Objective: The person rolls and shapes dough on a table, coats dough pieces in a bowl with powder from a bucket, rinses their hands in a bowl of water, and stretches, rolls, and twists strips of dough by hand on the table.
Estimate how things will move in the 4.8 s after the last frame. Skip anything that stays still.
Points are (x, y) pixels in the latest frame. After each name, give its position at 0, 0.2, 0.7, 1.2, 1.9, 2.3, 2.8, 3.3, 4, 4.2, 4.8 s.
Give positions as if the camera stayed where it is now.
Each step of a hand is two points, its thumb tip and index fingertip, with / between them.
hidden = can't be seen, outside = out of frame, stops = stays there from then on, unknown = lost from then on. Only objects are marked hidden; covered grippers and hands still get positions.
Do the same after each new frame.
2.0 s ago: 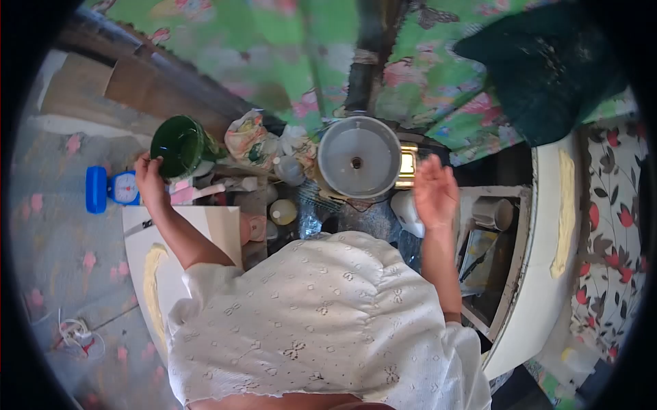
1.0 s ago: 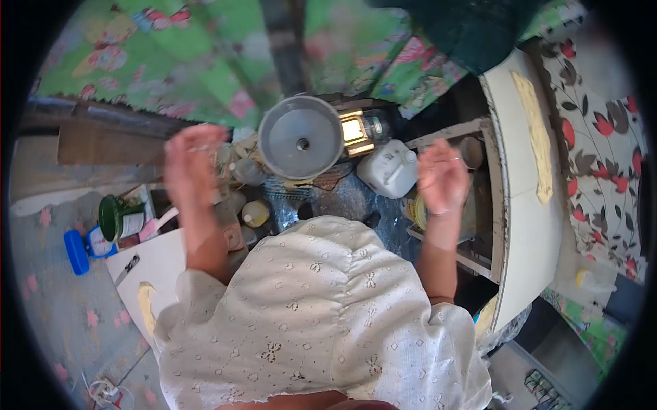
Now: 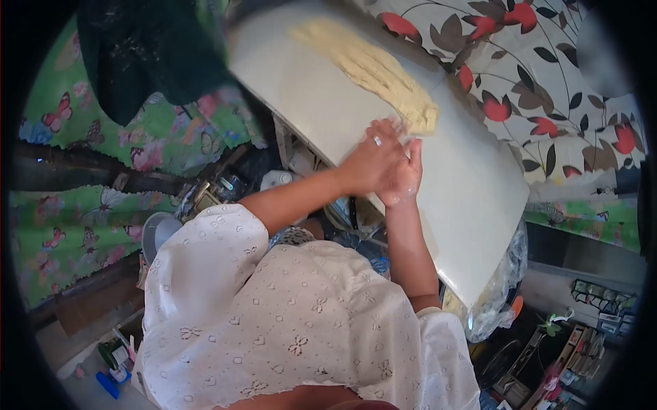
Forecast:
wide slab of dough: (372, 70) (372, 70) (365, 73) (369, 57) (386, 58) (381, 66) (388, 66) (383, 67) (378, 68) (379, 67) (380, 73)
long thin dough strip: hidden hidden (341, 69) (351, 58) (353, 123) (350, 131) (352, 130) (367, 126) (352, 134) (356, 130) (353, 126)
left hand: (405, 184)/(415, 140) (389, 171)/(410, 136) (306, 42)/(295, 30) (317, 38)/(309, 37) (381, 94)/(369, 88) (416, 121)/(409, 115) (418, 135)/(414, 142) (418, 117)/(414, 125) (403, 132)/(395, 134) (404, 131)/(398, 137) (381, 126)/(372, 129)
right hand: (417, 140)/(378, 123) (392, 112)/(360, 104) (349, 84)/(354, 69) (377, 67)/(374, 73) (430, 154)/(435, 143) (408, 139)/(420, 127) (417, 162)/(421, 152) (416, 129)/(406, 113) (409, 134)/(407, 127) (414, 129)/(410, 124) (445, 132)/(442, 120)

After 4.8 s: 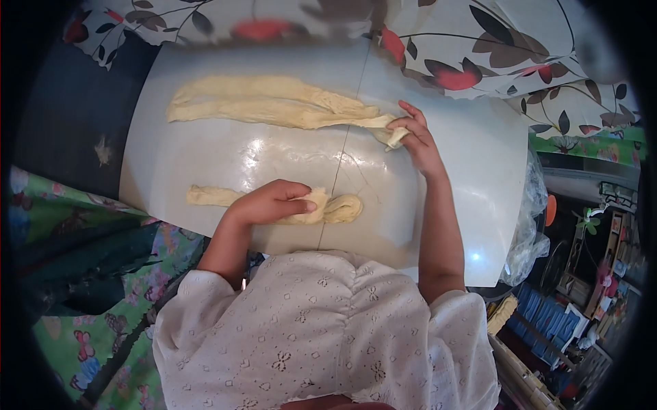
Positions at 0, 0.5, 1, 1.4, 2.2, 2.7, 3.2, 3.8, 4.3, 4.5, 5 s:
long thin dough strip: (287, 208) (300, 225) (342, 212) (389, 246) (377, 236) (381, 240) (383, 239) (380, 239) (384, 239) (381, 242) (364, 235)
left hand: (313, 204)/(307, 206) (381, 208)/(380, 158) (345, 223)/(347, 199) (410, 266)/(419, 247) (433, 240)/(439, 216) (442, 249)/(450, 234) (435, 229)/(445, 222) (449, 229)/(453, 222) (437, 260)/(449, 241) (440, 244)/(446, 226) (422, 242)/(425, 232)
right hand: (398, 139)/(388, 125) (365, 217)/(378, 165) (450, 223)/(459, 209) (512, 246)/(513, 237) (452, 250)/(465, 232) (451, 248)/(453, 238) (459, 247)/(458, 243) (461, 255)/(458, 250) (466, 263)/(464, 258) (467, 261)/(473, 251) (427, 260)/(440, 239)

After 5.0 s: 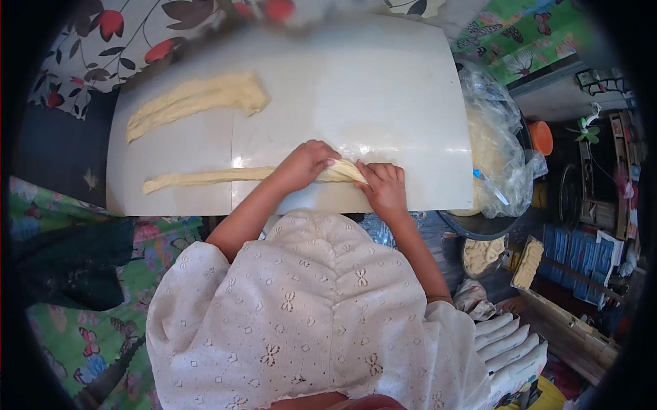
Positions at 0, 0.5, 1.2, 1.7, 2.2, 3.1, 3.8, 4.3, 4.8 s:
long thin dough strip: (269, 174) (279, 177) (287, 175) (283, 173) (317, 173) (323, 158) (328, 171) (314, 174) (303, 172)
left hand: (334, 167)/(337, 157) (344, 179)/(350, 166) (345, 184)/(355, 158) (354, 176)/(361, 155) (392, 189)/(400, 162) (415, 166)/(416, 141) (402, 196)/(409, 170) (375, 198)/(370, 166) (230, 179)/(215, 165)
right hand: (356, 189)/(359, 160) (409, 173)/(412, 173) (373, 192)/(390, 164) (404, 178)/(411, 169) (440, 182)/(448, 164) (434, 176)/(447, 151) (448, 189)/(452, 170) (380, 204)/(383, 166) (357, 192)/(351, 162)

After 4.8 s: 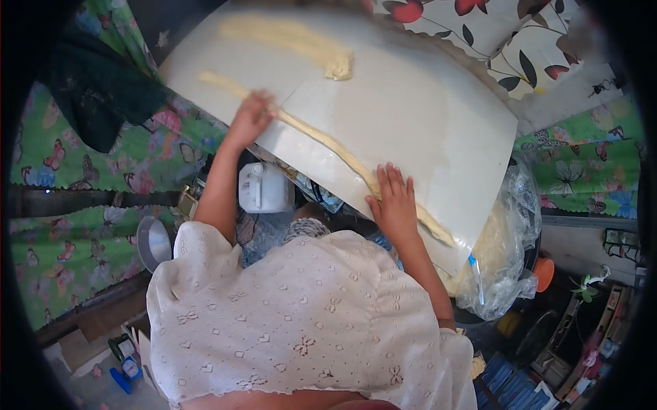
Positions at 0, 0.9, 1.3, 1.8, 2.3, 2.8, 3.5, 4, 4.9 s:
long thin dough strip: (337, 150) (309, 125) (343, 147) (329, 141) (320, 135) (356, 154) (354, 155) (344, 161) (334, 157)
left hand: (274, 116)/(272, 97) (237, 83)/(240, 77) (268, 109)/(266, 93) (243, 102)/(245, 86) (220, 82)/(224, 71) (326, 139)/(345, 114) (284, 112)/(303, 103) (293, 131)/(309, 107) (270, 128)/(284, 115)
right hand: (370, 197)/(382, 168) (344, 139)/(350, 135) (376, 188)/(394, 171) (356, 177)/(376, 160) (348, 186)/(365, 158) (373, 151)/(383, 140) (367, 186)/(376, 163) (350, 186)/(366, 163) (318, 171)/(335, 141)

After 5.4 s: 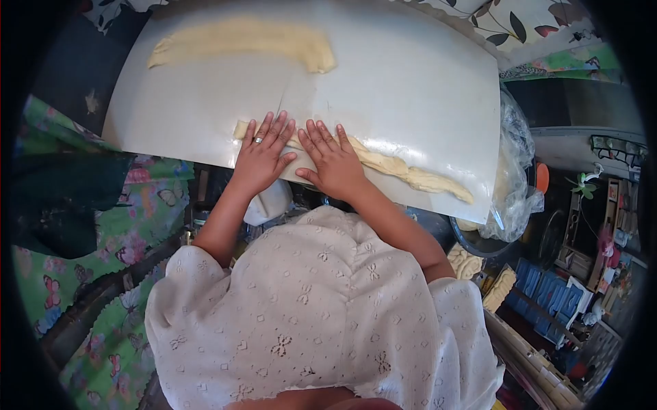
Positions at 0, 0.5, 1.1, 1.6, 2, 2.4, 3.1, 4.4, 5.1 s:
long thin dough strip: (357, 154) (350, 151) (350, 154) (352, 153) (362, 155) (378, 166) (414, 172) (403, 167) (397, 165)
left hand: (296, 164)/(296, 129) (247, 130)/(252, 113) (291, 142)/(278, 104) (249, 131)/(244, 108) (329, 178)/(328, 140) (416, 208)/(424, 176) (414, 186)/(425, 161) (464, 225)/(470, 199) (461, 224)/(469, 203)
right hand: (300, 175)/(305, 134) (350, 166)/(361, 135) (307, 165)/(311, 125) (260, 155)/(259, 118) (415, 163)/(435, 137) (448, 205)/(455, 184) (465, 215)/(469, 193) (460, 152)/(469, 128) (450, 144)/(459, 120)

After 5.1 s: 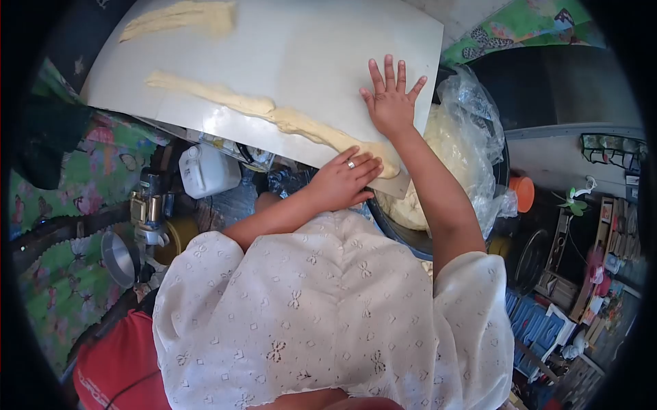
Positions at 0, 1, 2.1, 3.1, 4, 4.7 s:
long thin dough strip: (277, 115) (271, 113) (263, 111) (250, 108) (235, 111) (213, 99)
left hand: (369, 198)/(379, 169) (331, 161)/(324, 132) (295, 151)/(286, 120) (274, 140)/(265, 115) (239, 128)/(232, 103) (205, 114)/(203, 91)
right hand: (355, 97)/(364, 68) (310, 87)/(316, 57) (275, 63)/(282, 34) (255, 64)/(259, 36) (220, 71)/(224, 43) (203, 60)/(207, 36)

